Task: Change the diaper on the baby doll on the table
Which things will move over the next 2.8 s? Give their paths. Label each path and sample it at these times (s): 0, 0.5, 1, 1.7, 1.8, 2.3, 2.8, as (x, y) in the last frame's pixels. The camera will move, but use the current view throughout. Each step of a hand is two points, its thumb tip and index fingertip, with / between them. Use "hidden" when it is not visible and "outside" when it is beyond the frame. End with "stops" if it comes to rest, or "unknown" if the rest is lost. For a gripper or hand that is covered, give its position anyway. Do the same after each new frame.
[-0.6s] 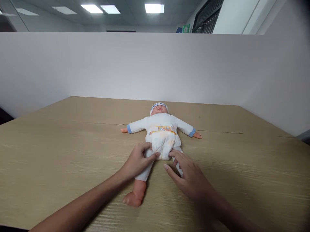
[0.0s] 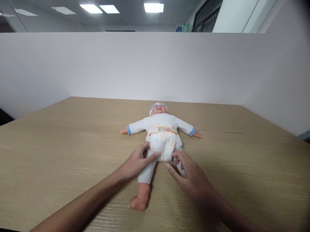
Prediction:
left hand: (161, 153)/(158, 151) (163, 153)/(159, 154) (162, 152)/(159, 152) (161, 150)/(159, 151) (160, 150)/(158, 150) (159, 147)/(153, 153) (149, 141)/(147, 139)
right hand: (170, 164)/(171, 162) (169, 163)/(173, 161) (170, 160)/(174, 159) (174, 153)/(181, 149) (175, 153)/(180, 151) (173, 152)/(174, 156) (180, 145)/(180, 141)

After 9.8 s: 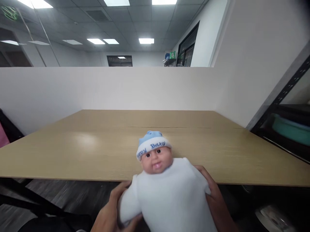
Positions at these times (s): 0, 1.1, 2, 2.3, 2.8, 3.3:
baby doll in white outfit: (172, 200) (164, 163) (156, 131) (156, 128) stops
right hand: (193, 186)/(186, 171) (183, 152)/(184, 151) (169, 125)/(171, 124) (167, 123)/(169, 121) (173, 126)/(175, 122) (176, 126)/(178, 124)

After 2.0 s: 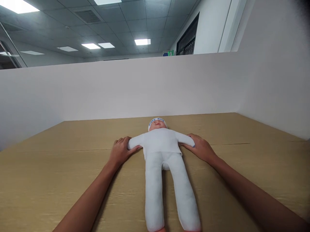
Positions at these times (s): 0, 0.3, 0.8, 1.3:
baby doll in white outfit: (163, 153) (161, 146) stops
left hand: (140, 146)/(132, 142) (138, 142)/(132, 138) (126, 147)/(123, 142) (125, 146)/(122, 143)
right hand: (183, 143)/(186, 141) (178, 139)/(182, 134) (190, 144)/(191, 136) (194, 143)/(195, 138)

